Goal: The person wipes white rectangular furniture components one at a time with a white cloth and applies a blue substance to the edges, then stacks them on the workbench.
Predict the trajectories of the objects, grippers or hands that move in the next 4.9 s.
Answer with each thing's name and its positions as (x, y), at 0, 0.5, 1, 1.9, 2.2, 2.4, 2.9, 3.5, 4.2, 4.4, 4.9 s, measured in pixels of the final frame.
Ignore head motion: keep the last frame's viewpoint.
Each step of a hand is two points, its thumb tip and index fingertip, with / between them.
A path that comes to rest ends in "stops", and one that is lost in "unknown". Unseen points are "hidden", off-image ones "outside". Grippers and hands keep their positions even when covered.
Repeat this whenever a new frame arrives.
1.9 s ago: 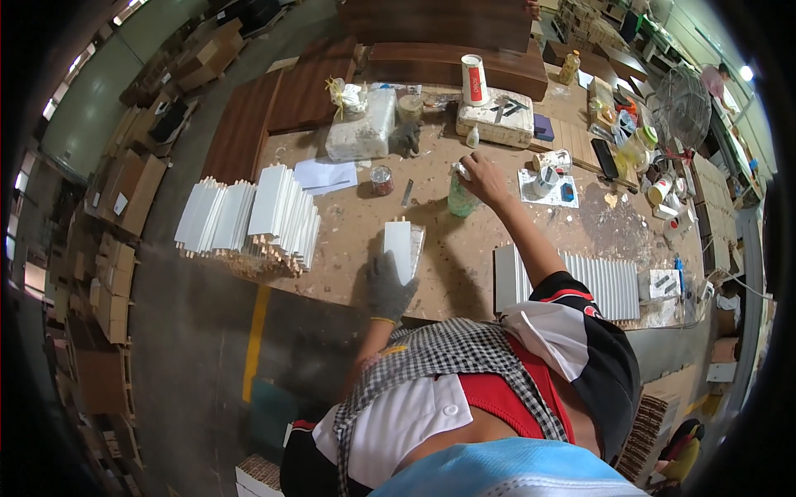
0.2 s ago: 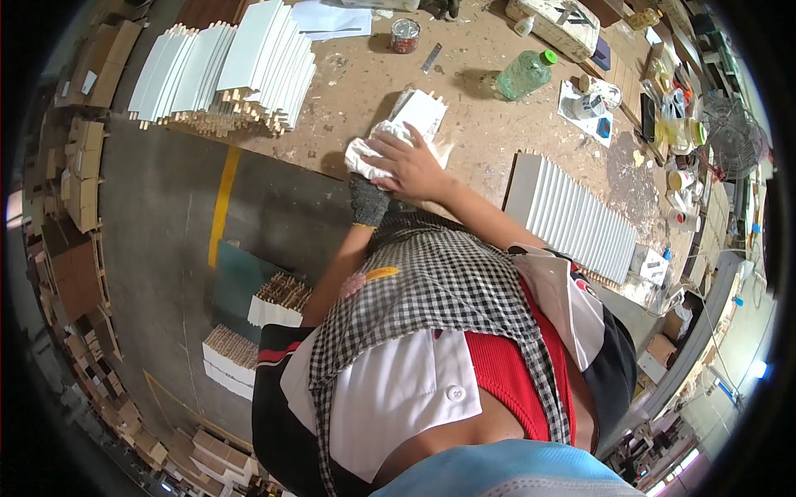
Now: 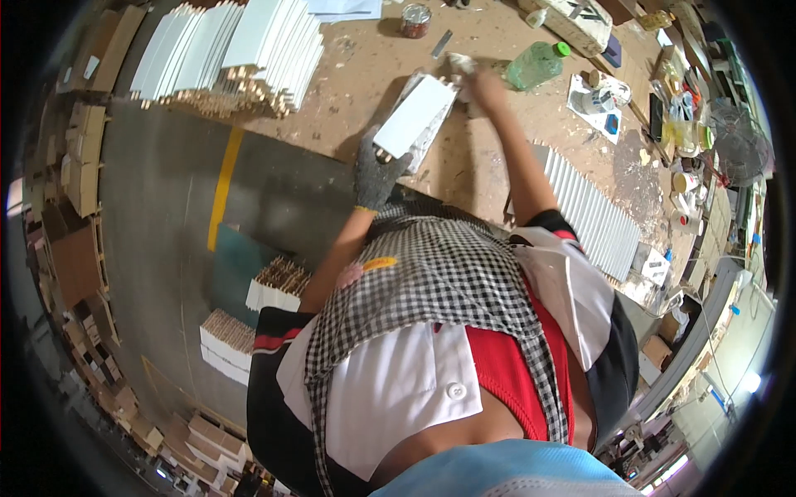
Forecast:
white cloth: (461, 65) (471, 81) (405, 104) (464, 85) (433, 100) (490, 95) (499, 123) stops
small blue piece: (611, 123) (611, 123) (611, 123) (611, 123) (611, 123) (611, 123) (606, 114) (468, 84) (510, 91) (586, 127) (610, 125)
white doweled slat: (413, 117) (409, 112) (392, 130) (409, 128) (406, 134) (411, 130) (400, 127) (413, 121) (419, 119) (401, 121) (396, 124)
left hand: (410, 157)/(376, 130) (403, 154)/(376, 126) (382, 144)/(367, 124) (406, 171)/(368, 133) (407, 168)/(374, 132) (406, 171)/(376, 136) (376, 154)/(362, 124) (382, 143)/(377, 113) (391, 143)/(385, 111) (398, 158)/(368, 134) (380, 180)/(333, 141)
right hand: (462, 75)/(467, 73) (469, 76)/(478, 82) (404, 117)/(405, 100) (465, 73)/(471, 77) (443, 119)/(440, 96) (492, 91)/(498, 85) (604, 114)/(612, 112) (474, 98)/(464, 74) (512, 106)/(507, 83) (578, 135)/(579, 120) (532, 107)/(537, 96)

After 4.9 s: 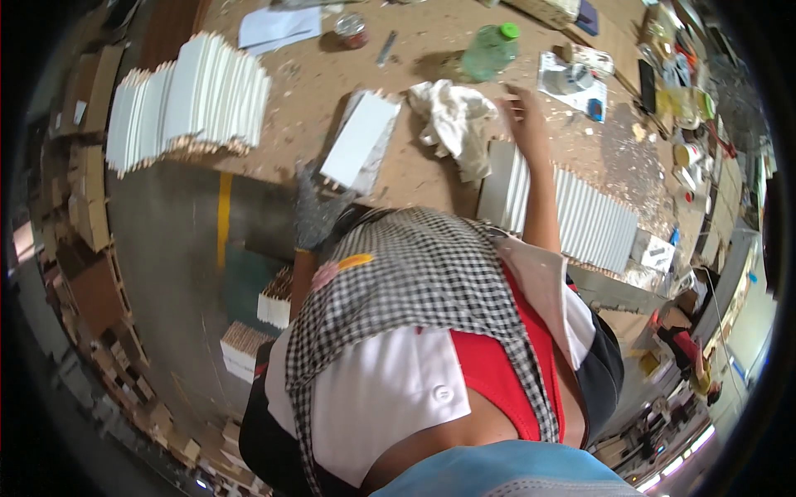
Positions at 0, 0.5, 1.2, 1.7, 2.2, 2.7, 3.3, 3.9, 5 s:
white cloth: (453, 121) (352, 119) (398, 83) (353, 121) (373, 75) (477, 124) (467, 150) stops
white doweled slat: (358, 139) (352, 155) (366, 130) (358, 155) (349, 144) (249, 131) (155, 106) stops
stack of white slats: (216, 93) (216, 93) (216, 93) (216, 93) (216, 93) (216, 93) (216, 93) (282, 55) (221, 86)
left hand: (346, 197)/(299, 165) (368, 171)/(335, 138) (370, 171)/(333, 142) (338, 153)/(367, 152) (335, 152)/(363, 151) (232, 195)/(237, 164) (161, 146)/(136, 145) (260, 133)/(260, 125) (228, 149)/(236, 137)
right hand: (497, 104)/(505, 89) (366, 161)/(352, 142) (400, 99)/(399, 81) (376, 136)/(382, 114) (379, 86)/(384, 75) (459, 106)/(465, 98) (334, 128)/(334, 113) (297, 64)/(282, 68) (240, 78)/(242, 84)

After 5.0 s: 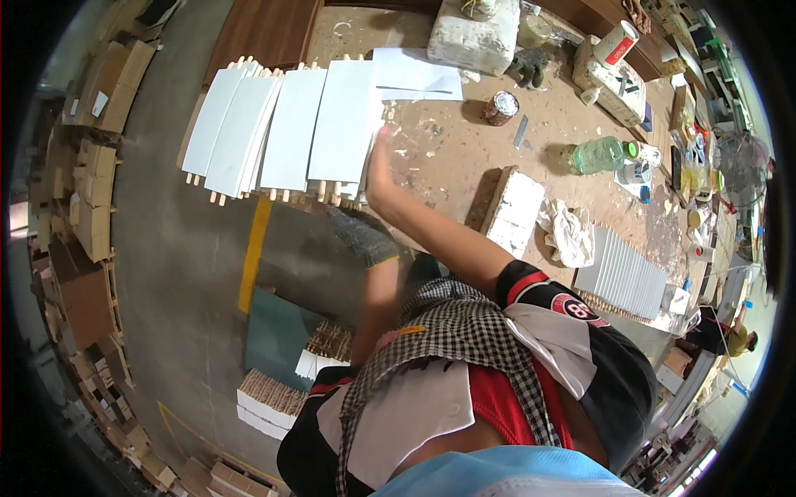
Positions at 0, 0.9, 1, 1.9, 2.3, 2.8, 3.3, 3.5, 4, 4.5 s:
white cloth: (567, 234) (567, 234) (567, 234) (567, 234) (567, 234) (567, 234) (580, 221) (631, 273) (662, 281) (653, 279)
stack of white slats: (346, 128) (347, 130) (348, 130) (352, 126) (338, 120) (338, 146) stops
left hand: (335, 203)/(339, 190) (323, 214)/(337, 203) (322, 212)/(337, 196) (186, 198)/(179, 190) (209, 148)/(203, 140) (327, 232)/(324, 217) (551, 262)/(552, 267) (570, 269)/(574, 245) (588, 268)/(581, 242) (519, 219)/(495, 178)
right hand: (384, 127)/(362, 131) (400, 147)/(377, 157) (388, 168)/(364, 174) (415, 110)/(390, 114) (367, 110)/(348, 124) (469, 215)/(476, 183) (584, 234)/(589, 219) (642, 279)/(635, 262) (669, 287)/(662, 271) (669, 277)/(661, 271)

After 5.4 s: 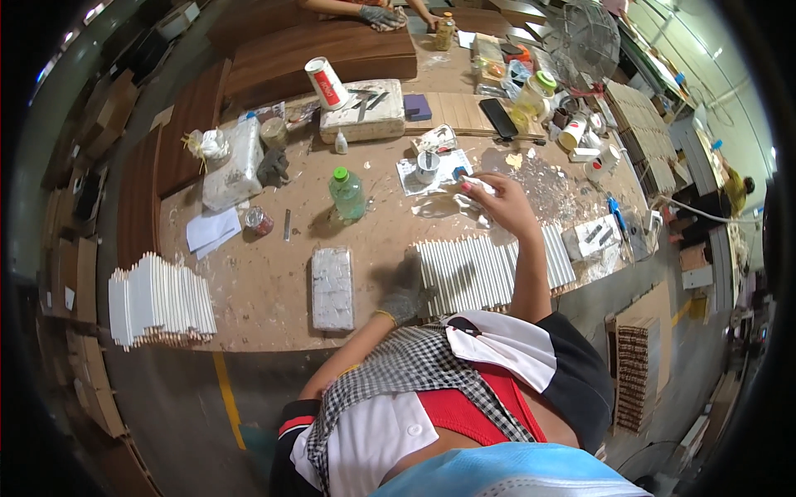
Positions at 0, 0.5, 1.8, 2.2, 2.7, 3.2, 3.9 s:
white cloth: (458, 201) (466, 227) (310, 289) (324, 302) (298, 267) (394, 196) (334, 253)
white doweled slat: (420, 278) (415, 283) (321, 269) (321, 273) (303, 297) (317, 288) (313, 296)
left hand: (433, 285)/(414, 252) (429, 285)/(424, 263) (344, 308)/(316, 289) (343, 314)/(319, 298) (317, 306)/(305, 301) (327, 324)/(317, 304) (336, 313)/(295, 293)
right hand: (471, 187)/(471, 185) (476, 211)/(476, 205) (325, 291)/(315, 279) (333, 299)/(327, 293) (314, 280)/(317, 272) (405, 184)/(405, 204) (339, 270)/(339, 263)

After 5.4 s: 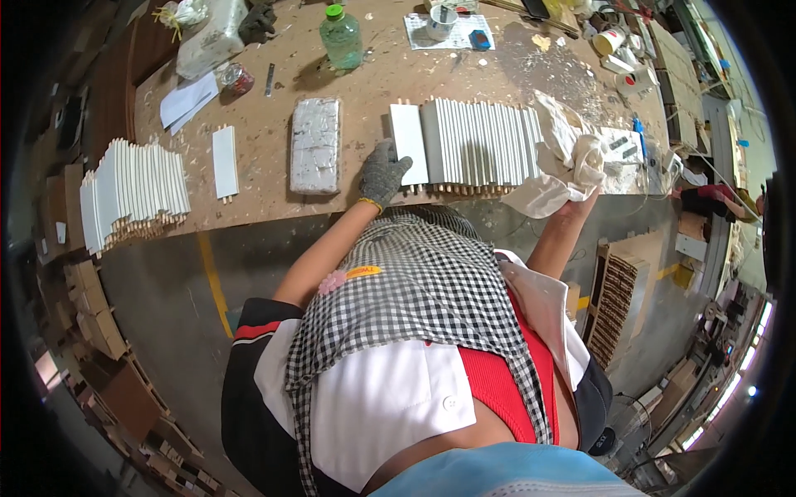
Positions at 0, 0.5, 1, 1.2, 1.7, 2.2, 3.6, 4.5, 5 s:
white cloth: (562, 159) (396, 102) (362, 91) (314, 151) (332, 91) (433, 75) (357, 84) (552, 129) (527, 141)
white doweled slat: (409, 143) (321, 131) (325, 127) (331, 114) (308, 135) (314, 129) (324, 129) (229, 155) (229, 155)
left hand: (405, 156)/(391, 145) (324, 162)/(296, 143) (343, 160)/(305, 143) (338, 164)/(302, 146) (308, 157)/(296, 152) (317, 182)/(317, 159) (338, 164)/(306, 138) (426, 160)/(414, 137) (431, 162)/(409, 139)
right hand: (597, 164)/(581, 143) (402, 90)/(398, 79) (344, 87)/(346, 78) (323, 152)/(318, 137) (333, 101)/(338, 93) (439, 49)/(425, 63) (368, 104)/(355, 98) (590, 142)/(578, 121) (555, 141)/(547, 127)

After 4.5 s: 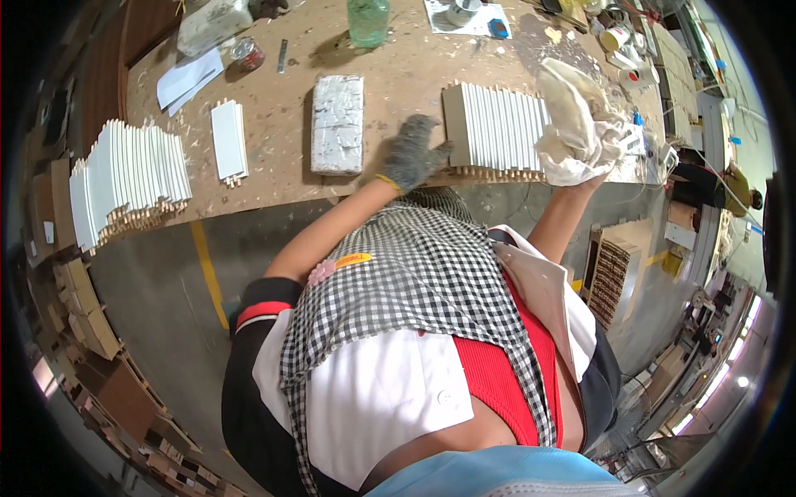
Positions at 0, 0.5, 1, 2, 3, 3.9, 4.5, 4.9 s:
white cloth: (578, 124) (550, 134) (496, 97) (389, 52) (437, 37) (349, 59) (340, 107) (404, 43)
green plastic bottle: (367, 21) (367, 21) (367, 21) (367, 21) outside (387, 7) stops
white doweled slat: (455, 124) (449, 125) (334, 118) (324, 117) (341, 113) (313, 129) (312, 156) (319, 115)
left hand: (449, 148)/(436, 123) (449, 151)/(425, 126) (325, 139)/(315, 126) (353, 154)/(318, 133) (354, 155)/(312, 132) (351, 152)/(323, 133) (355, 153)/(333, 137) (342, 141)/(318, 132)
right hand: (614, 140)/(604, 119) (578, 137)/(570, 122) (537, 85)/(509, 74) (393, 46)/(401, 50) outside (345, 95)/(337, 68) (328, 144)/(331, 136) (418, 24)/(413, 30)

